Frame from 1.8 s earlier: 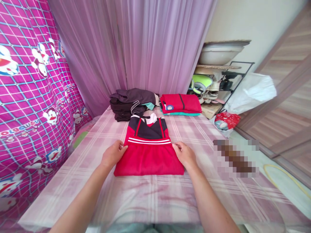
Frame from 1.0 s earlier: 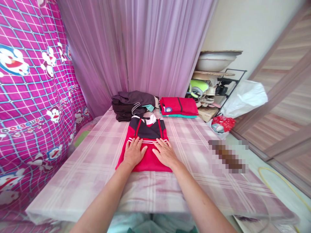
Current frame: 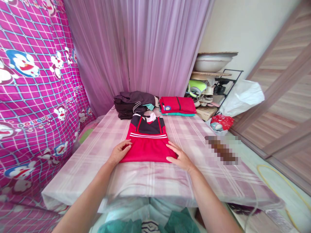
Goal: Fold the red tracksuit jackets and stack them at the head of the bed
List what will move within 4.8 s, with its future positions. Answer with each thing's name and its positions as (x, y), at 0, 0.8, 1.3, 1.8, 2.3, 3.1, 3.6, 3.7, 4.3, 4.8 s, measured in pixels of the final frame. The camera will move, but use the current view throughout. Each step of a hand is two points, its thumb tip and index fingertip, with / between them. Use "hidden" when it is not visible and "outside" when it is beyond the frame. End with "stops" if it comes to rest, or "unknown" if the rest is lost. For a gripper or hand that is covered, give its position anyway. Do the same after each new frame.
left hand: (131, 146)/(132, 144) (127, 158)/(128, 149) (121, 140)/(121, 146) (133, 124)/(129, 122) (136, 126)/(134, 120) (138, 128)/(137, 125) (133, 128)/(131, 125) (130, 128)/(127, 127) (128, 127)/(126, 129) (133, 126)/(131, 122)
right hand: (167, 158)/(165, 145) (168, 154)/(165, 147) (175, 140)/(174, 143) (160, 126)/(163, 124) (160, 126)/(163, 120) (151, 127)/(154, 125) (165, 128)/(164, 126) (166, 128)/(166, 128) (163, 128)/(165, 130) (167, 125)/(169, 121)

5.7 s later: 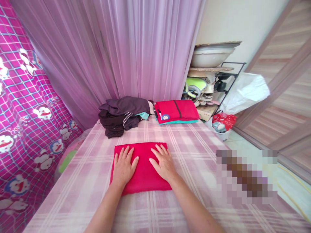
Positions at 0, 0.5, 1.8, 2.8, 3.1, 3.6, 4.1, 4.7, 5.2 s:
right hand: (151, 158)/(150, 149) (143, 163)/(143, 152) (161, 167)/(157, 157) stops

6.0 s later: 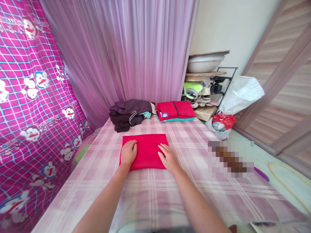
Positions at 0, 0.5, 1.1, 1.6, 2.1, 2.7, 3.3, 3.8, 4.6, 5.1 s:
left hand: (135, 145)/(138, 142) (135, 145)/(138, 142) (136, 145)/(136, 141) (138, 141)/(138, 138) (139, 141)/(139, 139) (138, 140)/(139, 139) (137, 140)/(139, 138) (141, 150)/(141, 143) (128, 150)/(130, 145) (123, 150)/(122, 149)
right hand: (159, 152)/(156, 146) (160, 152)/(157, 146) (144, 143)/(144, 137) (144, 146)/(144, 139) (149, 140)/(150, 136) (149, 140)/(150, 137) (144, 147)/(146, 141) (145, 147)/(146, 140) (168, 149)/(164, 145) (170, 148)/(168, 150)

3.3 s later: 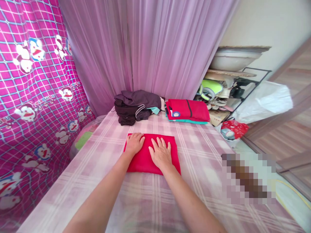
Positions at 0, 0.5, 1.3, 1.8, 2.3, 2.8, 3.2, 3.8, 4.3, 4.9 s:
red tracksuit jacket with black panels: (151, 153) (151, 153) (151, 153) (151, 154) (150, 153) (150, 154) (158, 152) stops
left hand: (143, 137)/(144, 136) (146, 150)/(146, 142) (132, 148)/(133, 142) (127, 146)/(125, 144) (126, 147)/(125, 148) (126, 147)/(125, 149) (133, 145)/(133, 145) (150, 140)/(147, 134) stops
right hand: (150, 147)/(152, 140) (150, 147)/(152, 140) (177, 154)/(172, 149) (178, 153)/(175, 153) (176, 154)/(174, 155) (175, 153)/(174, 154) (183, 151)/(182, 152) (174, 150)/(176, 141) (169, 142)/(170, 136) (161, 149)/(164, 140)

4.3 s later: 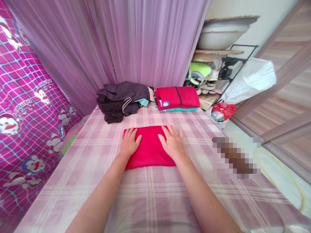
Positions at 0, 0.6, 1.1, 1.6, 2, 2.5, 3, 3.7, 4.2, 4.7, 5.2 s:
left hand: (140, 136)/(137, 129) (140, 136)/(137, 129) (144, 149)/(145, 140) (145, 154)/(145, 142) stops
right hand: (159, 135)/(161, 128) (153, 143)/(155, 133) (152, 145)/(154, 136) (158, 147)/(157, 138) (159, 147)/(157, 139) (159, 147)/(157, 139) (159, 147)/(157, 139) (159, 147)/(157, 140) (159, 147)/(158, 140) (154, 154)/(154, 142) (154, 160)/(154, 144)

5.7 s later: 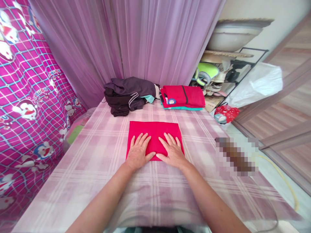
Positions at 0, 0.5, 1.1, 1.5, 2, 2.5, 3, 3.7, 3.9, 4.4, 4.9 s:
red tracksuit jacket with black panels: (155, 140) (155, 140) (155, 140) (155, 140) (155, 140) (155, 140) (154, 141) (154, 140) (155, 140) (168, 101) (182, 95)
left hand: (153, 153)/(151, 137) (153, 154)/(151, 137) (153, 153)/(150, 137) (152, 152)/(150, 138) (140, 144)/(140, 138) (129, 145)/(127, 139) (128, 145)/(128, 145) (129, 144)/(130, 136) (129, 140)/(132, 134) (144, 93)/(145, 89) (170, 96)/(168, 91)
right hand: (156, 154)/(158, 138) (155, 155)/(157, 138) (161, 149)/(160, 140) (163, 149)/(161, 140) (163, 149)/(161, 141) (179, 147)/(177, 142) (180, 148)/(179, 147) (179, 146)/(175, 138) (181, 142)/(174, 137) (195, 97)/(188, 93) (202, 98)/(199, 96)

